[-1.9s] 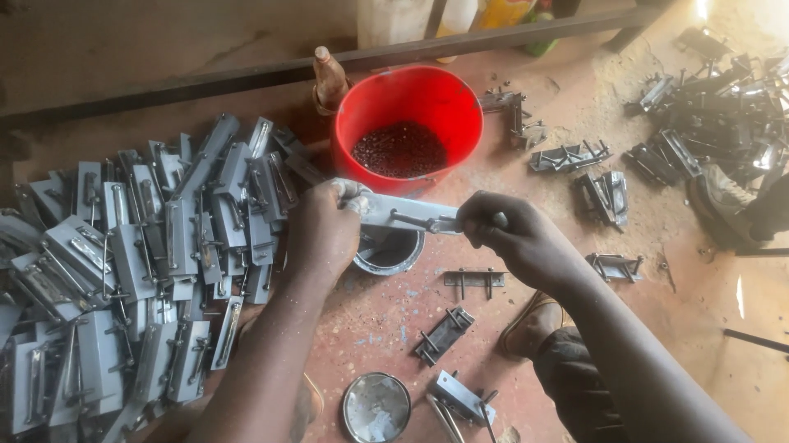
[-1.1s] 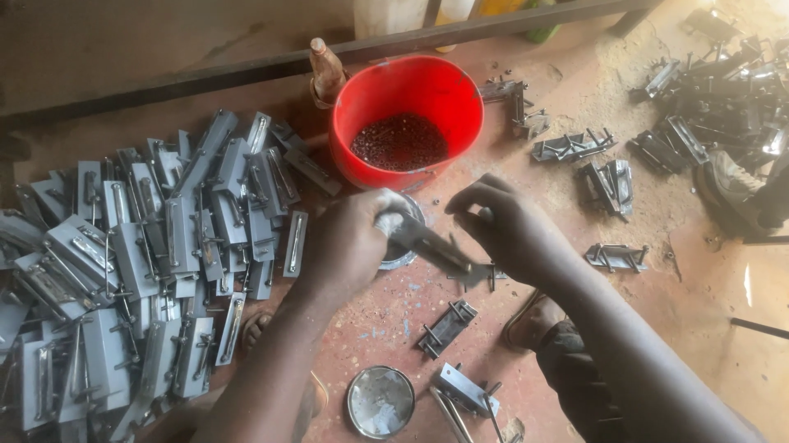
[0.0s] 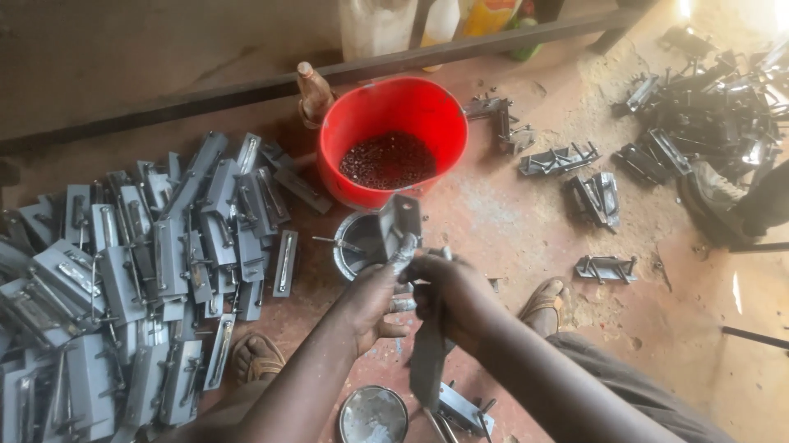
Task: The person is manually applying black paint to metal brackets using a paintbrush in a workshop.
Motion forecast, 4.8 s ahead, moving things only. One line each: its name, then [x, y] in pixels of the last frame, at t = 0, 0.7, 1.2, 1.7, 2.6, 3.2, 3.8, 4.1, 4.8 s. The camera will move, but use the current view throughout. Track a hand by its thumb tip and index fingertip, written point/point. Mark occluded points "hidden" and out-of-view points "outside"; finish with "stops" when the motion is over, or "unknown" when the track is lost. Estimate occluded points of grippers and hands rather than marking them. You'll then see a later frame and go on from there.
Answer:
paintbrush: [430, 338] [418, 350] [451, 293] [421, 273] [400, 291] [482, 200] [445, 224] [443, 218] [369, 253]
metal angle bracket: [402, 240] [387, 244] [331, 299] [340, 312] [348, 290] [325, 191] [319, 180] [308, 185] [308, 208]
left hand: [416, 235]/[410, 266] [397, 253]/[409, 265] [317, 308]/[294, 314] [340, 315]/[304, 316] [347, 298]/[311, 305] [349, 235]/[279, 178] [352, 225]/[288, 180] [334, 222]/[264, 165] [291, 223]/[292, 261]
right hand: [410, 265]/[409, 264] [389, 276]/[384, 281] [443, 264]/[443, 294] [415, 276]/[410, 266] [408, 257]/[418, 283] [508, 177]/[510, 198] [465, 199]/[469, 224] [464, 195]/[462, 222] [381, 255]/[391, 273]

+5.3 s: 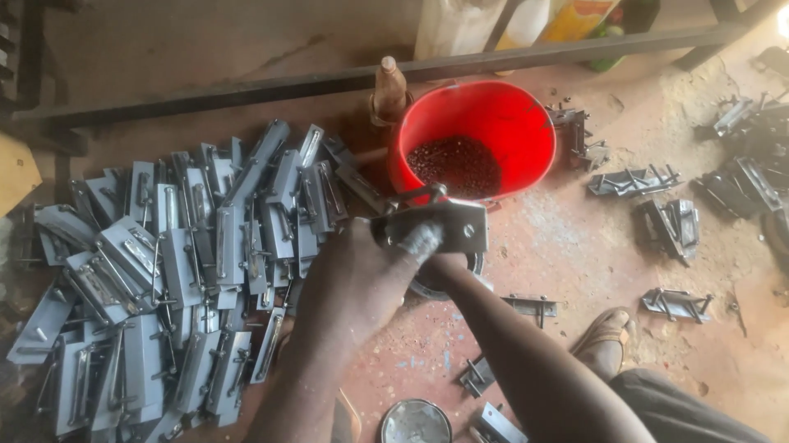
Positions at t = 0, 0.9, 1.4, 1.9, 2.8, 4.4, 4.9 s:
paintbrush: [503, 284] [654, 321] [642, 342] [627, 329] [593, 312] [324, 389] [395, 385]
metal angle bracket: [432, 228] [493, 243] [520, 253] [505, 242] [517, 255] [239, 347] hidden
U-shaped double bolt: hidden [612, 257] [580, 272] [558, 271] [514, 265] hidden hidden
left hand: [434, 225]/[395, 264] [489, 216]/[513, 261] [518, 228]/[535, 273] [500, 237]/[510, 276] [525, 236]/[509, 255] unknown
right hand: [417, 248]/[424, 253] [645, 254]/[605, 234] [612, 258]/[572, 256] [585, 272]/[550, 271] [524, 291]/[534, 238] [254, 345]/[273, 351] [476, 351]/[478, 353]

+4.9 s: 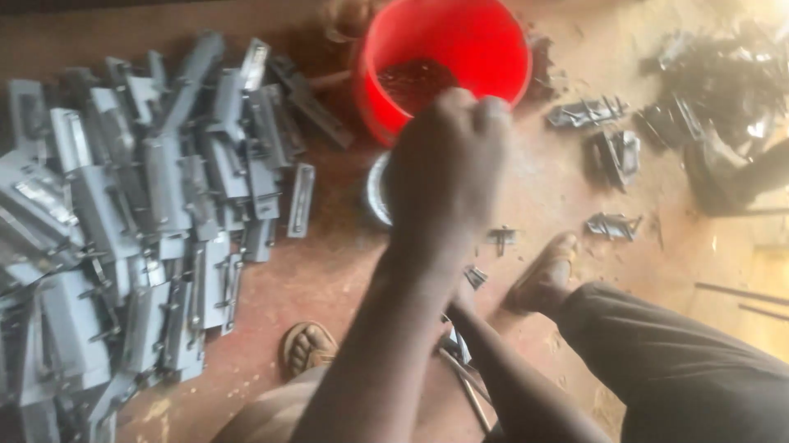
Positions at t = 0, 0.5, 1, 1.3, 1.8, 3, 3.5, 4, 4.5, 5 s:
paintbrush: [371, 313] [425, 305] [467, 299] [527, 279] [555, 218] [569, 201] [581, 184] [601, 213] [619, 239] [612, 227]
metal angle bracket: [473, 278] [454, 289] [483, 246] [545, 212] [597, 330] [582, 143] [514, 155] [524, 152] [593, 195] [625, 161]
U-shaped double bolt: hidden hidden hidden hidden hidden hidden [492, 132] [453, 219] [422, 289] [422, 289]
U-shaped double bolt: hidden hidden hidden hidden hidden hidden [515, 212] [486, 227] [463, 239] [463, 239]
left hand: [475, 110]/[483, 145] [509, 128]/[494, 175] [499, 147]/[480, 178] [551, 188]/[530, 208] [579, 224]/[571, 226] [539, 157]/[530, 149] [495, 149]/[482, 142] [513, 141]/[496, 139] [563, 185]/[565, 185] [570, 165]/[563, 153]
right hand: [443, 276]/[444, 278] [456, 301]/[454, 302] [484, 253]/[484, 253] [527, 210]/[519, 198] [578, 226]/[572, 222] [562, 171]/[570, 169] [563, 188]/[556, 175] [529, 210]/[534, 200] [614, 141]/[597, 160] [673, 120]/[643, 140]

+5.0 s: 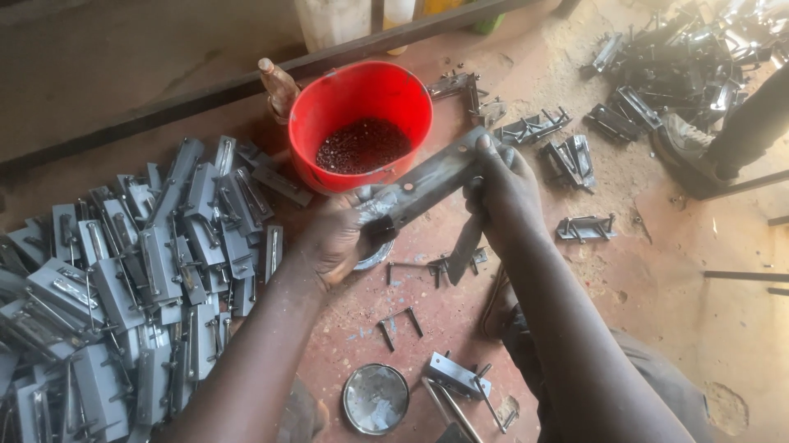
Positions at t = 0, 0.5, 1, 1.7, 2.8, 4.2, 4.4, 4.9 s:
paintbrush: [469, 236] [416, 195] [394, 202] [365, 213] [359, 154] [373, 133] [359, 146] [358, 144]
metal angle bracket: [425, 185] [335, 137] [279, 146] [273, 145] [328, 174] [320, 175] [320, 166] [321, 164]
left hand: [401, 194]/[403, 184] [310, 162]/[312, 152] [257, 159]/[269, 150] [227, 167]/[233, 154] [292, 160]/[301, 160] [276, 164]/[280, 172] [268, 162]/[276, 170] [269, 162]/[276, 167]
right hand: [482, 141]/[476, 160] [412, 191]/[416, 190] [350, 236]/[351, 230] [378, 198]/[385, 199] [397, 125]/[388, 145] [420, 118]/[402, 125] [392, 127]/[376, 138] [389, 123]/[376, 134]

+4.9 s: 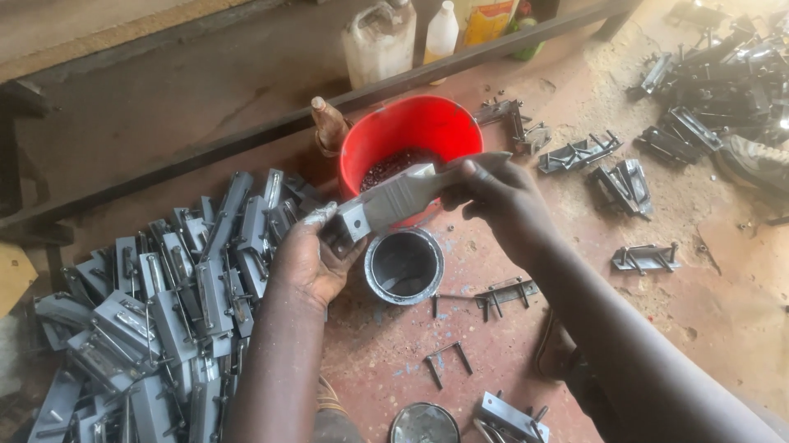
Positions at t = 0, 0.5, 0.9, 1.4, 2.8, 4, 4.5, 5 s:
paintbrush: [425, 185] [417, 194] [484, 152] [463, 159] [468, 174] [467, 218] [465, 239] [463, 265]
metal angle bracket: [382, 203] [382, 204] [383, 205] [380, 208] [403, 209] [332, 236] [348, 236] [363, 237]
left hand: [333, 203]/[337, 206] [332, 206]/[337, 209] [336, 210]/[339, 213] [336, 215]/[345, 217] [354, 212]/[362, 205] [303, 248]/[308, 233] [305, 244]/[314, 231] [331, 254]/[340, 247]
right hand: [460, 165]/[442, 174] [456, 169]/[437, 180] [520, 131]/[505, 145] [510, 138]/[488, 150] [499, 149]/[486, 166] [499, 180]/[471, 182] [541, 199]/[484, 207] [519, 207]/[454, 221]

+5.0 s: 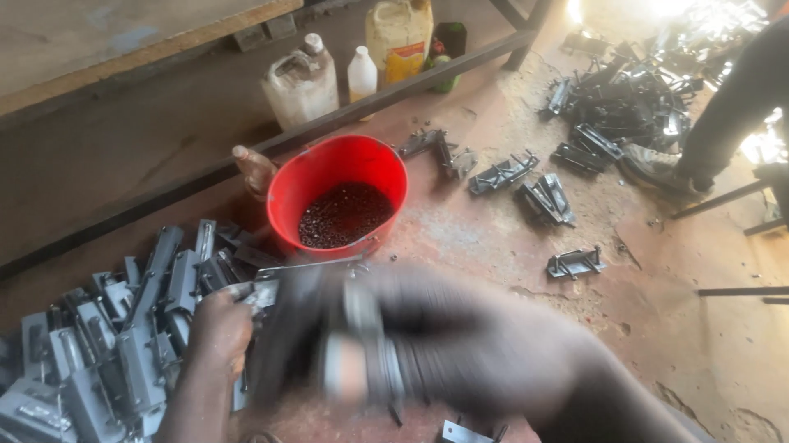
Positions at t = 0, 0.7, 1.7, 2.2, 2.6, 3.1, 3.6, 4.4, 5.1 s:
paintbrush: [314, 326] [347, 254] [383, 197] [329, 263] [310, 250] [325, 237] [330, 236] [394, 186] [389, 184]
metal angle bracket: [290, 283] [316, 270] [295, 256] [302, 268] [306, 265] [308, 257] [302, 247] [291, 239] [293, 240]
left hand: [255, 306]/[266, 297] [277, 299]/[275, 282] [250, 292]/[248, 279] [274, 291]/[276, 279] [277, 289]/[281, 277] [274, 288]/[273, 279] [272, 283]/[272, 276] [256, 283]/[253, 281] [255, 282]/[252, 280]
right hand: [350, 267]/[318, 278] [359, 224]/[364, 231] [405, 187]/[406, 182] [337, 274]/[325, 270] [322, 262]/[311, 243] [337, 239]/[331, 222] [331, 264]/[317, 244] [407, 186]/[403, 178] [408, 179]/[403, 171]

